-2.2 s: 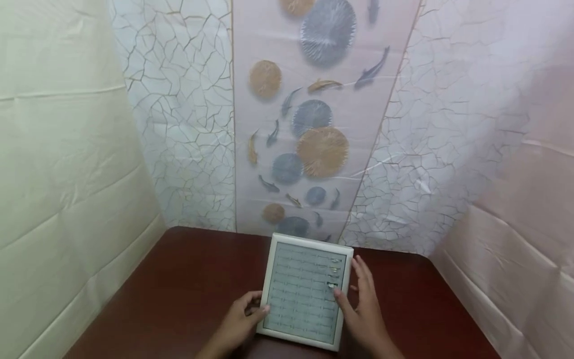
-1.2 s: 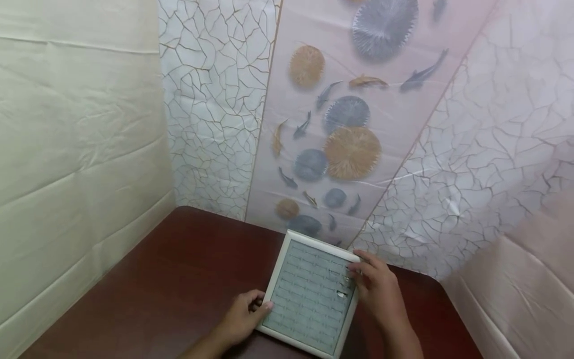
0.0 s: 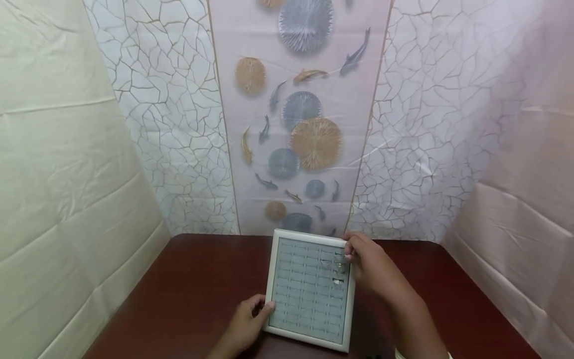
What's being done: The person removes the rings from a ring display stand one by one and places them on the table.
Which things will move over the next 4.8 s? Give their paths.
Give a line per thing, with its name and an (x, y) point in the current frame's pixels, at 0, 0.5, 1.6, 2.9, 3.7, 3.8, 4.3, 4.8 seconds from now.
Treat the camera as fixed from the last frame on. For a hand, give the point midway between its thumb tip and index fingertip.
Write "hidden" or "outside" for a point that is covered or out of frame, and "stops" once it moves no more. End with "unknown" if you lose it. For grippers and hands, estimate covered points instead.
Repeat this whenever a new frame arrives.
small silver ring: (348, 250) (371, 255) hidden hidden (373, 313) stops
right hand: (354, 252) (376, 253) (376, 284) (370, 296) (373, 281) (372, 272) (357, 248) (342, 256)

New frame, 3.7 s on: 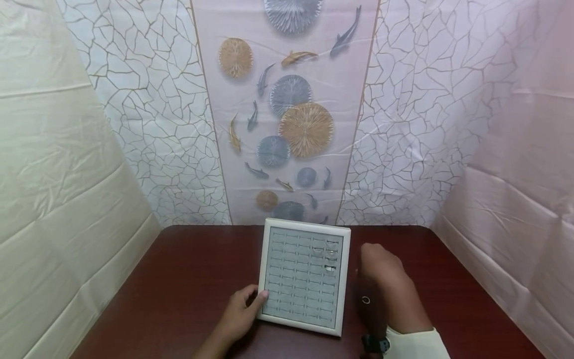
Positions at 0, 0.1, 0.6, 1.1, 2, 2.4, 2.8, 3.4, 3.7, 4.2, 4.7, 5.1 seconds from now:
thin silver ring: (333, 242) (333, 242) (333, 242) (330, 243) (333, 241) (339, 240) (364, 250) hidden hidden hidden (357, 311) (357, 311)
right hand: (365, 268) (364, 260) (349, 237) (334, 245) (341, 245) (344, 241) (369, 252) unknown

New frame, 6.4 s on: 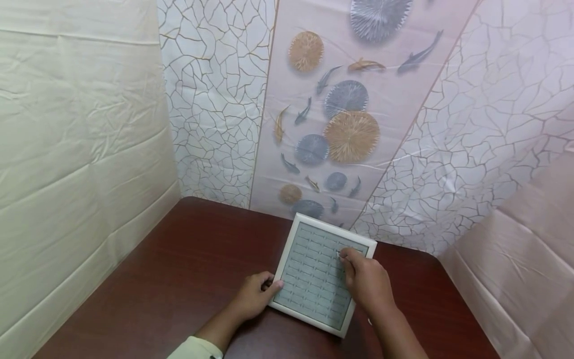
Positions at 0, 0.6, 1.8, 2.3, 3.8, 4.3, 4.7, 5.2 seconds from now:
large silver ring: (341, 254) (339, 258) (380, 302) (376, 327) stops
right hand: (346, 257) (345, 264) (387, 309) (387, 330) (378, 293) (371, 265) (360, 256) (356, 258)

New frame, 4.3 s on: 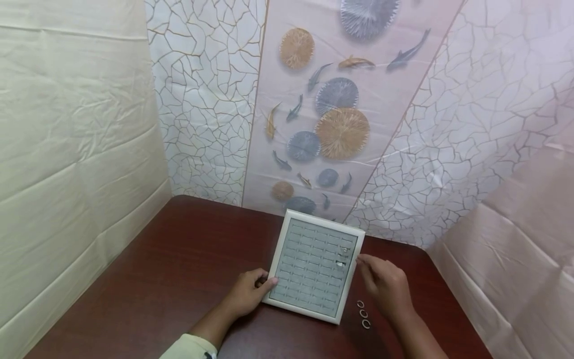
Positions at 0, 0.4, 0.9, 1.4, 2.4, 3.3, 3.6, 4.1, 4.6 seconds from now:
gold ring: (344, 250) (344, 250) (344, 250) (346, 252) (369, 287) (367, 330) stops
right hand: (361, 260) (351, 251) (347, 253) (350, 256) (374, 292) (375, 330) (372, 334) (374, 332) (363, 290)

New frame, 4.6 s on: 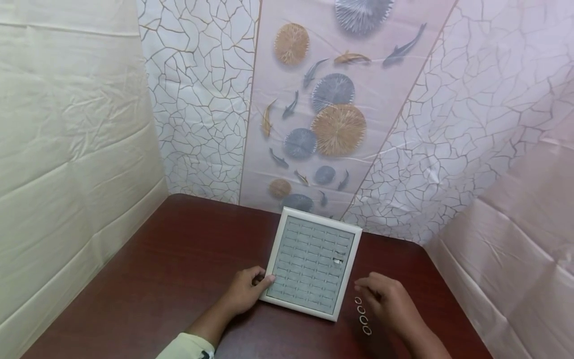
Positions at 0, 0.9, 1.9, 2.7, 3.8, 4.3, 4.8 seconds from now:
thin dark ring: (339, 253) (339, 253) (346, 256) (358, 268) (367, 321) (367, 337) (366, 340)
right hand: (360, 287) (344, 255) (350, 257) (362, 268) (373, 324) (375, 339) (375, 338)

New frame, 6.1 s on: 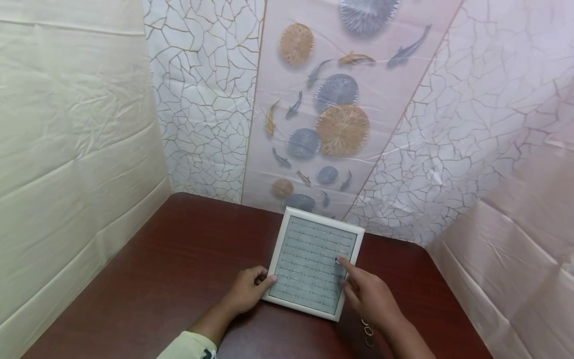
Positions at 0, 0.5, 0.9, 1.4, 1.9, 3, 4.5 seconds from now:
wide silver band ring: (338, 261) (339, 263) (341, 265) (342, 271) (342, 274) (355, 286) (367, 321)
right hand: (343, 267) (344, 265) (346, 268) (346, 275) (346, 278) (359, 289) (371, 318)

